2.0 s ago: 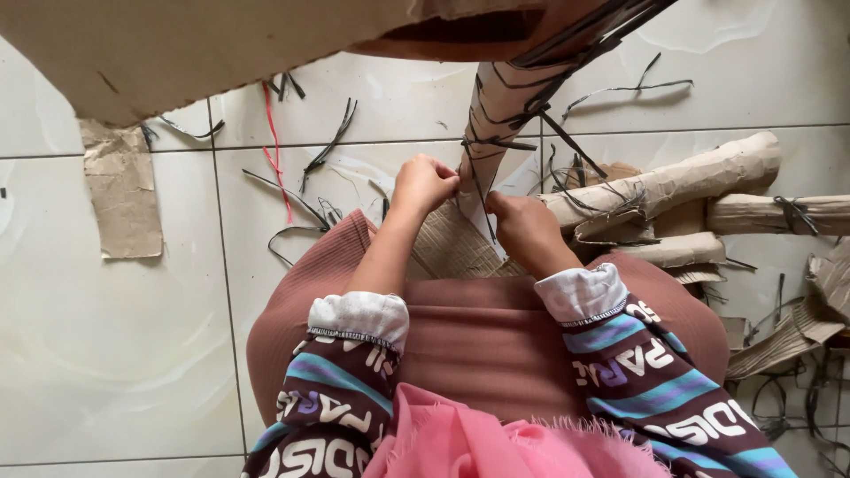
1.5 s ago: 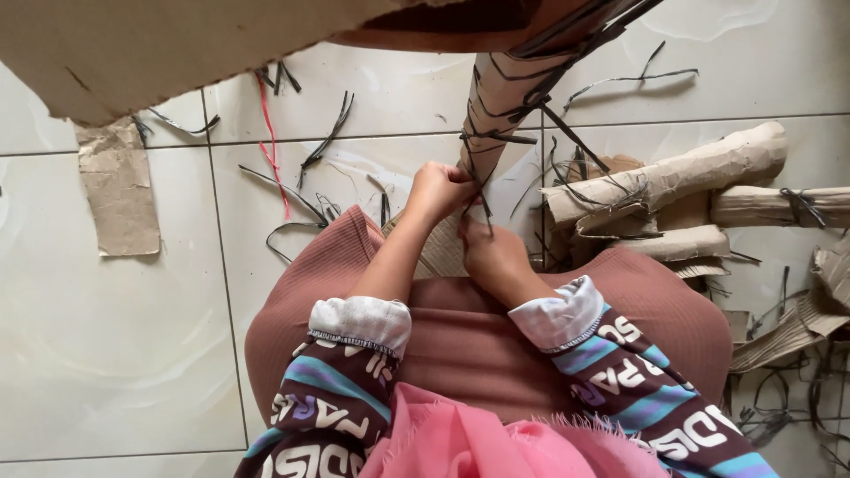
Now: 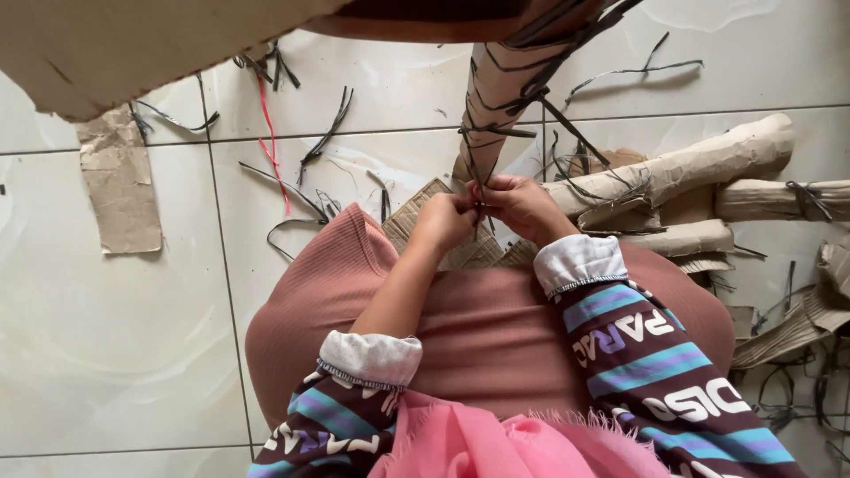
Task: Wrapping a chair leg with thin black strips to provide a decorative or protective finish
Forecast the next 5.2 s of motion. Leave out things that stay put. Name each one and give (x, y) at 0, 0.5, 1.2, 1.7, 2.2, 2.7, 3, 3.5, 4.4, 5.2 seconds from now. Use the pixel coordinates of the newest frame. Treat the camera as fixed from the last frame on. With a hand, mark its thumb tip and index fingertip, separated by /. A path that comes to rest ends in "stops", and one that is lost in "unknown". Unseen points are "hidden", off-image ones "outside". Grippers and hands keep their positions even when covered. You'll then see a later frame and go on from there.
thin black plastic strip: (475, 194) (480, 188) (479, 183) (481, 177) (472, 174) (466, 168) (462, 167) (476, 166) stops
left hand: (477, 215)/(476, 211) (476, 176)/(472, 174) (470, 189)/(478, 183) (479, 184)/(470, 194) (457, 162)/(461, 155) (428, 152)/(440, 154) (393, 139)/(390, 149) (455, 167)/(453, 168) (468, 170)/(461, 163) (465, 167)/(460, 162)
right hand: (472, 189)/(476, 190) (465, 203)/(476, 204) (478, 181)/(476, 177) (480, 177)/(477, 172) (479, 207)/(476, 193) (477, 217)/(476, 220) (479, 214)/(475, 213) (537, 181)/(518, 180) (524, 205)/(510, 215) (522, 207)/(506, 217)

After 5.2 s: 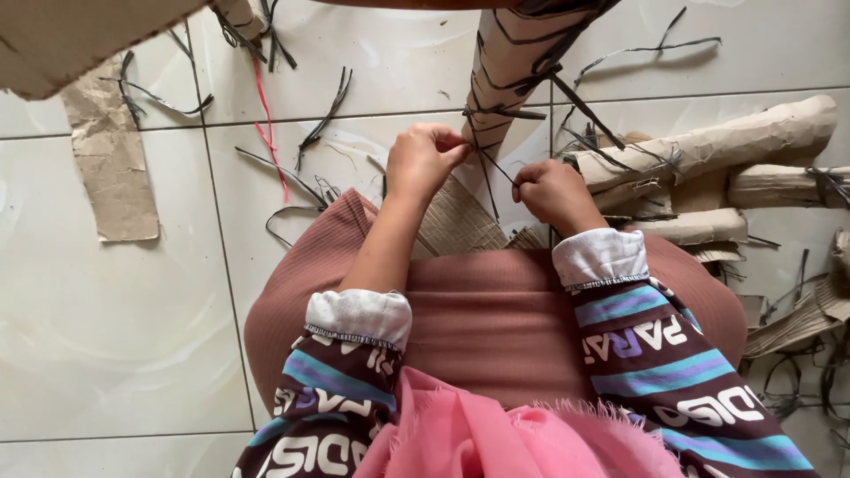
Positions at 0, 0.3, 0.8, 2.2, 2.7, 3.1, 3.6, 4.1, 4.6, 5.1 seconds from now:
thin black plastic strip: (483, 153) (481, 152) (482, 153) (484, 154) (486, 155) (487, 168) (483, 174) (487, 175) (483, 170) (479, 136)
left hand: (470, 150)/(465, 145) (460, 138)/(459, 140) (445, 116)/(436, 120) (472, 151)/(473, 149) (480, 154)/(471, 149) (489, 186)/(492, 188) (463, 175)/(478, 176) (496, 169)/(499, 178) (481, 185)/(478, 198) (444, 162)/(447, 175)
right hand: (529, 192)/(512, 203) (528, 193)/(515, 205) (526, 197)/(512, 209) (510, 142)/(505, 138) (500, 160)/(494, 160) (500, 161)/(499, 156) (469, 180)/(477, 196) (491, 223)/(499, 228) (520, 168)/(492, 146) (525, 136)/(515, 142)

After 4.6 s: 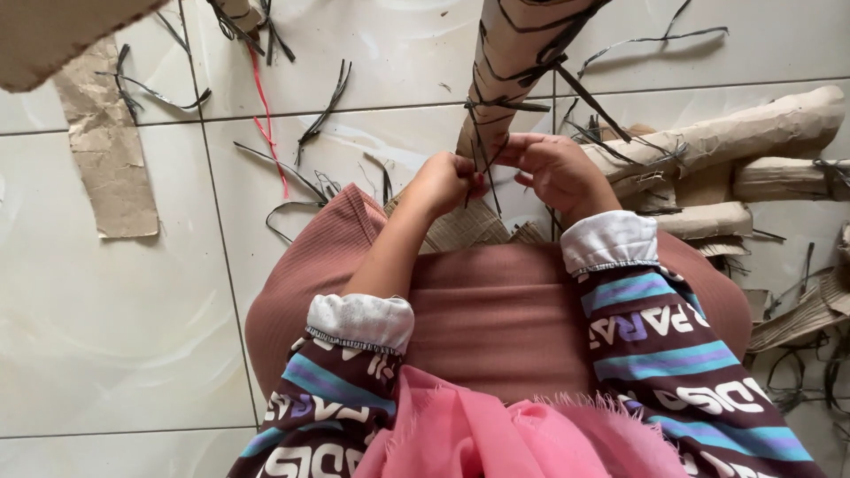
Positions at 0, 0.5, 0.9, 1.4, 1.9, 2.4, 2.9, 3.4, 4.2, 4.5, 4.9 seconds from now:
thin black plastic strip: (485, 167) (480, 132) (479, 155) (481, 165) (480, 161) (478, 161) (474, 167) (476, 156) (477, 165) (482, 166) (476, 149)
left hand: (482, 182)/(480, 195) (444, 159)/(448, 173) (474, 179)/(468, 194) (475, 173)/(487, 165) (477, 158)/(480, 154) (474, 166)/(479, 171) (470, 177)/(473, 181) (477, 152)/(481, 159) (483, 159)/(479, 152) (477, 158)/(474, 149) (477, 159)/(479, 154)
right hand: (522, 165)/(493, 142) (527, 132)/(517, 138) (480, 167)/(478, 166) (482, 171)/(477, 160) (479, 182)/(474, 179) (482, 161)/(474, 164) (474, 165)/(475, 161) (485, 154)/(484, 160) (475, 181)/(474, 180) (488, 196)/(485, 193) (496, 216)/(496, 216)

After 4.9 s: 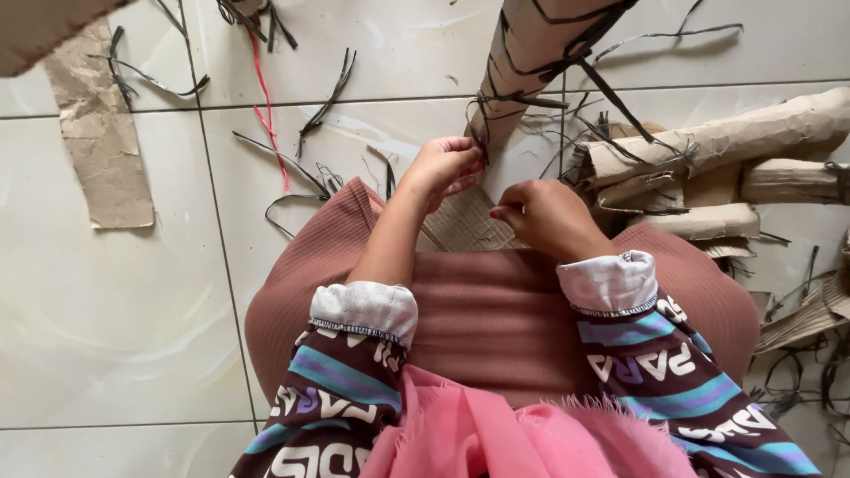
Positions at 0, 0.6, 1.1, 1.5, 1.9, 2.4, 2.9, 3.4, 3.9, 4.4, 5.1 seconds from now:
thin black plastic strip: (481, 143) (470, 127) (473, 132) (469, 122) (491, 138) (499, 148) (502, 146) (496, 147) (498, 155) (499, 150) (502, 138)
left hand: (482, 153)/(483, 148) (461, 150)/(457, 134) (449, 152)/(456, 152) (439, 134)/(448, 137) (483, 149)/(484, 146) (502, 149)/(505, 148) (509, 150)/(509, 146) (509, 155)/(509, 153) (503, 160)/(504, 154) (487, 156)/(494, 161) (505, 160)/(505, 161)
right hand: (501, 212)/(500, 213) (533, 117)/(527, 107) (480, 149)/(487, 140) (471, 135)/(488, 147) (483, 140)/(482, 158) (502, 161)/(491, 176) (506, 147)/(508, 135) (492, 135)/(493, 143) (519, 134)/(511, 149) (512, 152)/(521, 160) (522, 120)/(514, 119)

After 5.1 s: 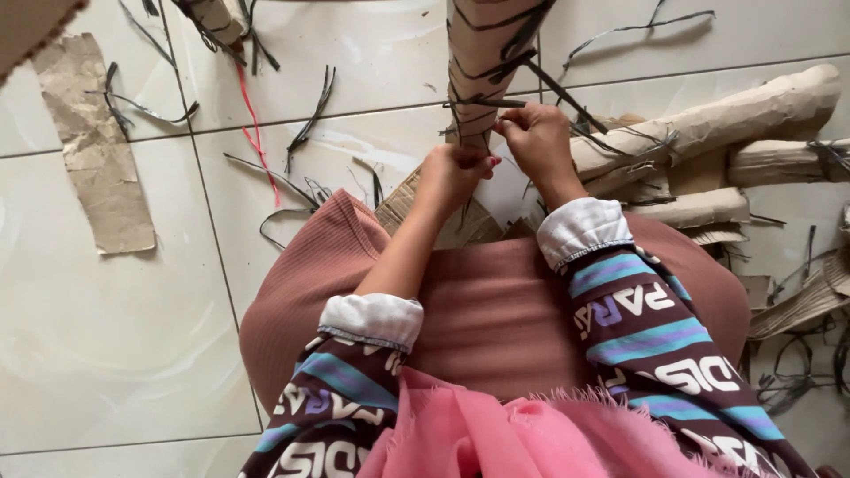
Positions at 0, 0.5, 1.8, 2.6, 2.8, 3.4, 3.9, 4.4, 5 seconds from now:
left hand: (489, 161)/(491, 163) (508, 159)/(512, 166) (504, 130)/(497, 143) (498, 132)/(485, 136) (501, 131)/(484, 136) (506, 137)/(488, 146) (503, 136)/(491, 144) (495, 145)/(491, 149) (496, 141)/(493, 146)
right hand: (504, 122)/(497, 121) (493, 137)/(495, 140) (508, 114)/(512, 117) (535, 141)/(529, 122) (505, 144)/(498, 137) (506, 126)/(502, 126) (510, 126)/(497, 132) (509, 133)/(491, 132) (496, 135)/(492, 129)

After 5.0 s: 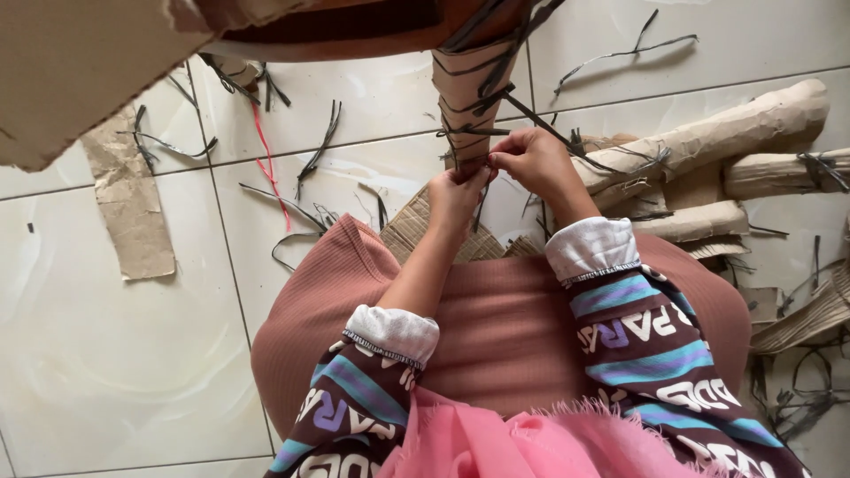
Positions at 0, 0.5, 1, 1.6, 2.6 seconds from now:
left hand: (492, 165)/(490, 170) (486, 166)/(482, 165) (488, 163)/(481, 168) (488, 163)/(486, 172) (471, 173)/(474, 169)
right hand: (493, 159)/(488, 154) (494, 154)/(489, 154) (485, 166)/(491, 160) (493, 176)/(491, 155) (509, 118)/(508, 122)

